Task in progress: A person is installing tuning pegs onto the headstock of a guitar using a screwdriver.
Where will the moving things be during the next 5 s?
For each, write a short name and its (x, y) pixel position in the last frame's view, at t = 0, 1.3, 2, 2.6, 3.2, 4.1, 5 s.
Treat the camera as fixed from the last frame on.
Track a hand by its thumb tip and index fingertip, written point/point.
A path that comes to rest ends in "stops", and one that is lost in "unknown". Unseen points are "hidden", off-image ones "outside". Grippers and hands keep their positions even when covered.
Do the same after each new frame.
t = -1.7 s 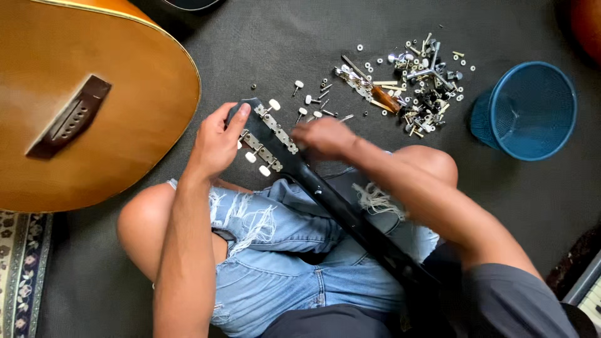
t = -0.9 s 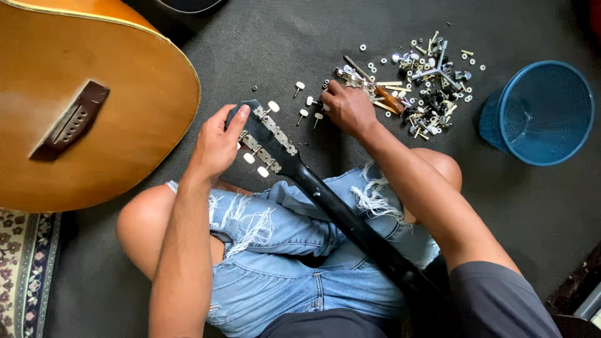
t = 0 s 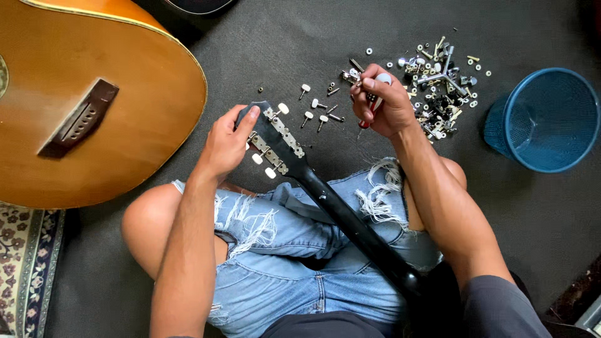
screwdriver with white cap: (374, 100) (327, 131) (306, 152) (303, 147) (308, 152) (306, 154) (303, 150)
left hand: (254, 111)/(261, 118) (252, 112)/(260, 117) (246, 111)/(259, 115) (248, 110)/(259, 114) (254, 109)/(264, 134) (252, 108)/(263, 126) (254, 106)/(263, 121)
right hand: (364, 83)/(362, 79) (310, 138)/(308, 134) (283, 160)/(286, 159) (282, 162)/(281, 157) (287, 161)/(281, 152) (284, 167)/(280, 159) (278, 166)/(275, 154)

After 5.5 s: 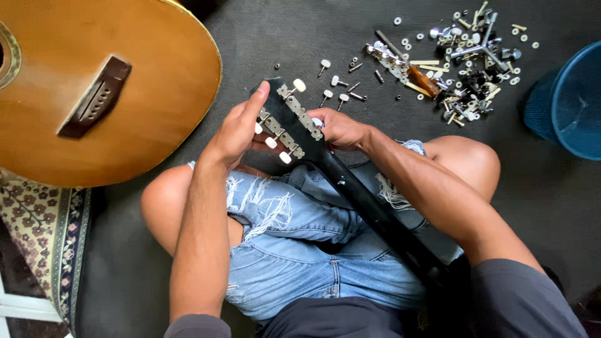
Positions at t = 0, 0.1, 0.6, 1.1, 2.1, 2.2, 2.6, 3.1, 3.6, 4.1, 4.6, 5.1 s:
screwdriver with white cap: (321, 129) (323, 131) (323, 131) (323, 134) (363, 72) (365, 65) (369, 64) (373, 72) (356, 75) (323, 130) (324, 134) hidden
small metal tuner post: (356, 68) (356, 68) (356, 68) (356, 68) (352, 57) (351, 56) (341, 52) (351, 54) (330, 60) hidden hidden hidden
left hand: (270, 84)/(275, 100) (269, 85)/(277, 103) (267, 83)/(285, 112) (266, 84)/(287, 114) (266, 77)/(277, 99) (265, 81)/(271, 92) (269, 81)/(277, 104) (274, 79)/(278, 102) (270, 83)/(278, 106) (265, 86)/(278, 115) stops
right hand: (295, 149)/(290, 135) (297, 145)/(291, 132) (293, 142)/(286, 123) (300, 152)/(299, 141) (359, 71)/(360, 66) (355, 64)/(355, 60) (338, 57)/(341, 51) (342, 58)/(350, 56) (331, 73)/(333, 65) (306, 147)/(316, 147) (305, 151)/(308, 147) (302, 158)/(304, 152)

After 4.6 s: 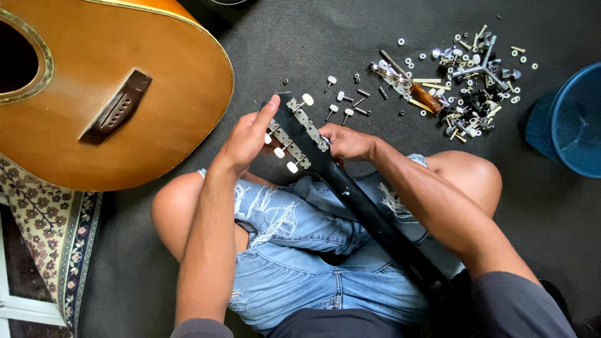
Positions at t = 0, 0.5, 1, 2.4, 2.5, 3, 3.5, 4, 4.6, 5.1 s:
screwdriver with white cap: (330, 146) hidden hidden (329, 141) (328, 141) (334, 146) (332, 143) (344, 140) (405, 79) (363, 85)
right hand: (311, 162)/(314, 159) (309, 168)/(310, 163) (306, 163)/(305, 157) (304, 160)/(302, 149) (304, 159)/(300, 146) (322, 161)/(307, 147) (309, 153)/(308, 144) (332, 154)/(323, 141) (382, 78)/(385, 76) (352, 85)/(362, 77)

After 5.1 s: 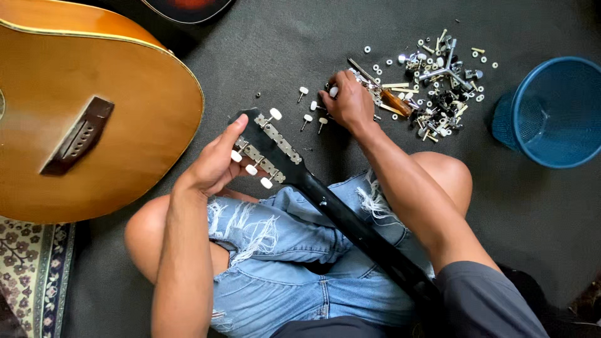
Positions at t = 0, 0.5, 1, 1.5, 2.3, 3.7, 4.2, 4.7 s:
black guitar: (353, 225) (353, 226) (354, 227) (354, 227) (349, 229) (345, 248) (344, 250) (350, 257)
screwdriver with white cap: (334, 94) (337, 91) (358, 107) (353, 109) (312, 135) (298, 194) (295, 199) (282, 219)
small tuner gear: hidden hidden (340, 75) (341, 74) (279, 151) (270, 182) (268, 184) hidden
right hand: (324, 95)/(332, 86) (326, 91)/(329, 86) (357, 94)/(351, 83) (361, 93)/(349, 89) (286, 156)/(282, 145) (277, 182)/(274, 181) (275, 184)/(272, 185) (272, 205)/(264, 191)

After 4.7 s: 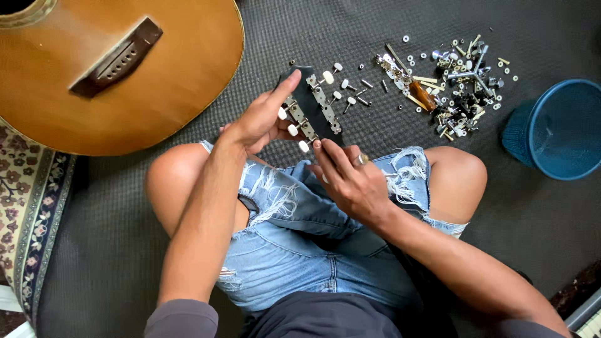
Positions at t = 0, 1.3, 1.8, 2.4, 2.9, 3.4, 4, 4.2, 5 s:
black guitar: (383, 225) (400, 227) (405, 230) (400, 230) (401, 232) (405, 235) (406, 233) (402, 233) (399, 230)
screwdriver with white cap: (328, 177) (366, 171) (371, 173) (365, 178) (369, 171) (383, 169) (368, 166) (370, 164) (380, 157)
left hand: (300, 75)/(308, 93) (331, 135)/(334, 125) (330, 131)/(340, 132) (325, 129)/(332, 137) (328, 132)/(335, 132) (328, 136)/(335, 135) (318, 127)/(338, 130) (321, 133)/(334, 132) (321, 134)/(328, 127)
right hand: (318, 162)/(315, 146) (352, 146)/(347, 132) (353, 152)/(353, 135) (352, 154)/(346, 140) (356, 146)/(347, 139) (361, 143)/(357, 144) (357, 139)/(354, 139) (355, 137)/(351, 136) (362, 133)/(364, 133)

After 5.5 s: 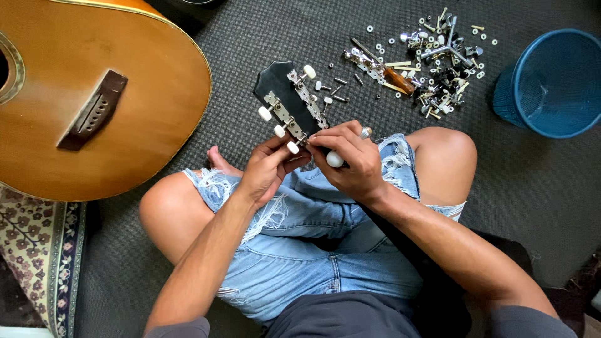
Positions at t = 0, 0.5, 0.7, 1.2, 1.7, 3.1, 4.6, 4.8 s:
black guitar: (379, 222) (381, 221) (379, 221) (383, 222) (384, 223) (372, 222) (368, 196) (369, 201)
screwdriver with white cap: (337, 160) (335, 158) (335, 159) (338, 158) (332, 163) (323, 163) (451, 53) (472, 54)
left hand: (295, 143)/(301, 132) (296, 144)/(301, 131) (295, 143)/(301, 132) (295, 145)/(300, 137) (295, 144)/(299, 136) (299, 127)/(292, 154) (287, 131)/(285, 149) (287, 133)/(292, 149)
right hand: (309, 142)/(308, 144) (308, 141)/(308, 141) (309, 142)/(307, 141) (312, 140)/(311, 141) (312, 143)/(309, 147) (311, 146)/(304, 142) (439, 36)/(438, 40) (469, 33)/(463, 42)

